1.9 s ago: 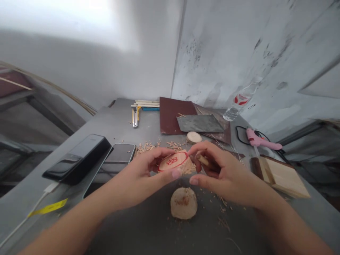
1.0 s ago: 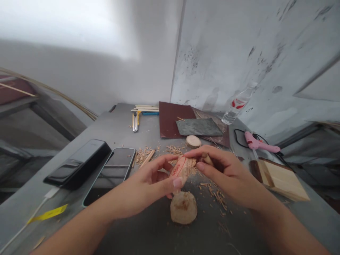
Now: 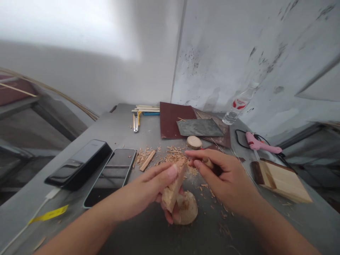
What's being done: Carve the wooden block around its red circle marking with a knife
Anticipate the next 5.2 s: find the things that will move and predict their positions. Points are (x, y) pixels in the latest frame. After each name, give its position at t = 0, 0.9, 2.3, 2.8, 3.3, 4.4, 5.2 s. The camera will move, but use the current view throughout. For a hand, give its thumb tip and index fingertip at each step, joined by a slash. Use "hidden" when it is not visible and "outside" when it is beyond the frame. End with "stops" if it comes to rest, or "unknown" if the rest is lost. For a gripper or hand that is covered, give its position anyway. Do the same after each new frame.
wooden block with red circle and flower: (174, 185) (166, 173) (165, 188) (165, 187) (165, 189) (169, 196) (170, 189)
wooden-handled carving knife: (209, 164) (188, 180) (200, 188) (204, 202) (201, 200) (209, 177) (198, 177)
right hand: (196, 163)/(184, 156) (169, 191)/(167, 168) (198, 189)/(197, 190) (204, 204)/(205, 212) (198, 205)/(192, 209) (215, 144)/(208, 165) (211, 158)/(204, 186)

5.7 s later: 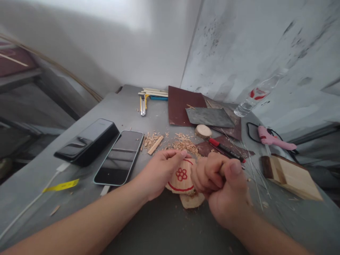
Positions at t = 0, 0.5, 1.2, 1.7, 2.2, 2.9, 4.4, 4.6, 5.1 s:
wooden-handled carving knife: (219, 174) (221, 160) (211, 159) (212, 183) (228, 171) (218, 164) (246, 178) (219, 170) (214, 163)
right hand: (227, 156)/(221, 189) (230, 135)/(224, 170) (216, 134)/(214, 165) (218, 170)/(213, 199) (237, 151)/(228, 185) (231, 143)/(225, 177) (255, 152)/(245, 189) (228, 151)/(223, 184) (219, 137)/(217, 171)

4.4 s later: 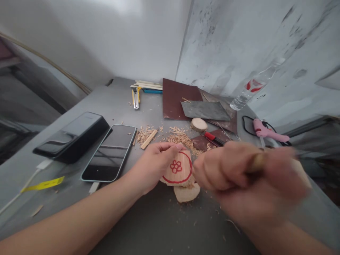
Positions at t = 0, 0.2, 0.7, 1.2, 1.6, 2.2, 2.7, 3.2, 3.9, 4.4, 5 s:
wooden block with red circle and flower: (176, 168) (176, 169) (176, 168) (173, 171) (176, 168) (176, 168) (176, 168) (177, 168) (178, 167) (178, 170) (180, 179)
wooden-handled carving knife: (242, 167) (212, 161) (208, 154) (213, 151) (217, 150) (209, 148) (212, 149) (217, 145) (217, 150) (221, 148) (220, 156)
left hand: (188, 143)/(187, 151) (189, 144)/(186, 152) (191, 146)/(185, 152) (191, 148)/(185, 155) (190, 147)/(185, 152) (192, 149)/(184, 153) (191, 147)/(185, 152) (190, 147)/(185, 152) (191, 164)/(192, 152) (188, 195)/(196, 154) (195, 208)/(190, 174)
right hand: (254, 135)/(240, 179) (223, 139)/(217, 175) (213, 125)/(211, 163) (197, 133)/(193, 168) (232, 120)/(219, 161) (220, 116)/(211, 155) (225, 125)/(209, 160) (229, 121)/(218, 155) (237, 120)/(225, 158) (240, 114)/(229, 153) (242, 130)/(220, 169)

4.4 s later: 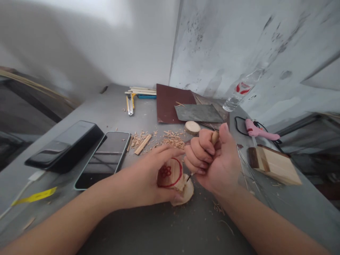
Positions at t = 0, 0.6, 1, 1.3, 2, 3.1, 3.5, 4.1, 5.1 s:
wooden block with red circle and flower: (170, 174) (173, 182) (174, 183) (172, 184) (173, 183) (173, 183) (171, 187) (172, 184) (173, 183)
wooden-handled carving knife: (206, 151) (203, 158) (205, 159) (194, 160) (195, 154) (202, 158) (192, 163) (195, 157) (200, 160)
left hand: (180, 198)/(188, 157) (187, 210)/(183, 176) (189, 208)/(186, 178) (187, 208)/(184, 177) (187, 208)/(183, 176) (187, 207)/(187, 172) (186, 201)/(184, 182) (188, 206)/(184, 179) (187, 205)/(187, 177)
right hand: (220, 118)/(214, 155) (219, 134)/(206, 170) (219, 139)/(205, 171) (206, 141)/(196, 173) (208, 135)/(199, 167) (220, 134)/(206, 171) (204, 151)/(190, 182) (206, 138)/(198, 170) (215, 139)/(201, 174)

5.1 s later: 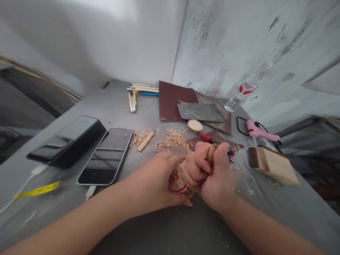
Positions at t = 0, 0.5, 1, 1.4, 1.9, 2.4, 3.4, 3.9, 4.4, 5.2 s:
wooden block with red circle and flower: (176, 181) (175, 185) (176, 182) (174, 185) (177, 181) (170, 162) (172, 190) (171, 157) (175, 163) (156, 139)
wooden-handled carving knife: (208, 158) (192, 160) (208, 161) (191, 161) (201, 157) (217, 153) (205, 161) (200, 166) (200, 166) (193, 153)
plain rough-cut wooden disc: (190, 195) (190, 195) (190, 195) (190, 195) (190, 195) (190, 195) (190, 195) (190, 195) (191, 188) (190, 158)
left hand: (190, 202)/(190, 175) (191, 199)/(190, 182) (191, 203)/(190, 176) (191, 196)/(189, 186) (191, 205)/(191, 170) (178, 178)/(181, 144) (175, 224)/(185, 176) (184, 171)/(177, 140) (187, 171)/(176, 140) (177, 142)/(158, 117)
right hand: (224, 137)/(208, 172) (195, 150)/(188, 180) (226, 145)/(207, 178) (196, 156)/(187, 185) (211, 136)/(202, 170) (230, 128)/(218, 161) (198, 196)/(195, 171) (200, 171)/(198, 174) (196, 192)/(194, 176) (196, 159)/(186, 151)

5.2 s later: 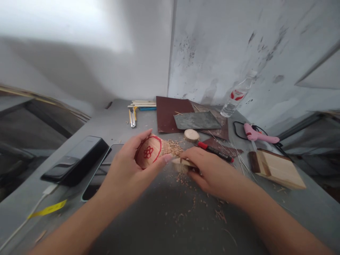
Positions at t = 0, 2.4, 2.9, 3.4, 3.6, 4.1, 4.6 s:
wooden block with red circle and flower: (150, 152) (172, 187) (171, 185) stops
wooden-handled carving knife: (187, 163) (196, 173) (196, 173) (194, 173) (186, 177) hidden hidden
plain rough-cut wooden disc: (182, 169) (181, 207) stops
left hand: (169, 154)/(152, 132) (176, 203)/(185, 182) (176, 203)/(185, 180) unknown
right hand: (190, 168)/(181, 161) (195, 149)/(196, 183) (196, 153)/(201, 187) (194, 153)/(198, 188) (186, 161)/(188, 196) (184, 171)/(195, 197) (182, 176)/(192, 205)

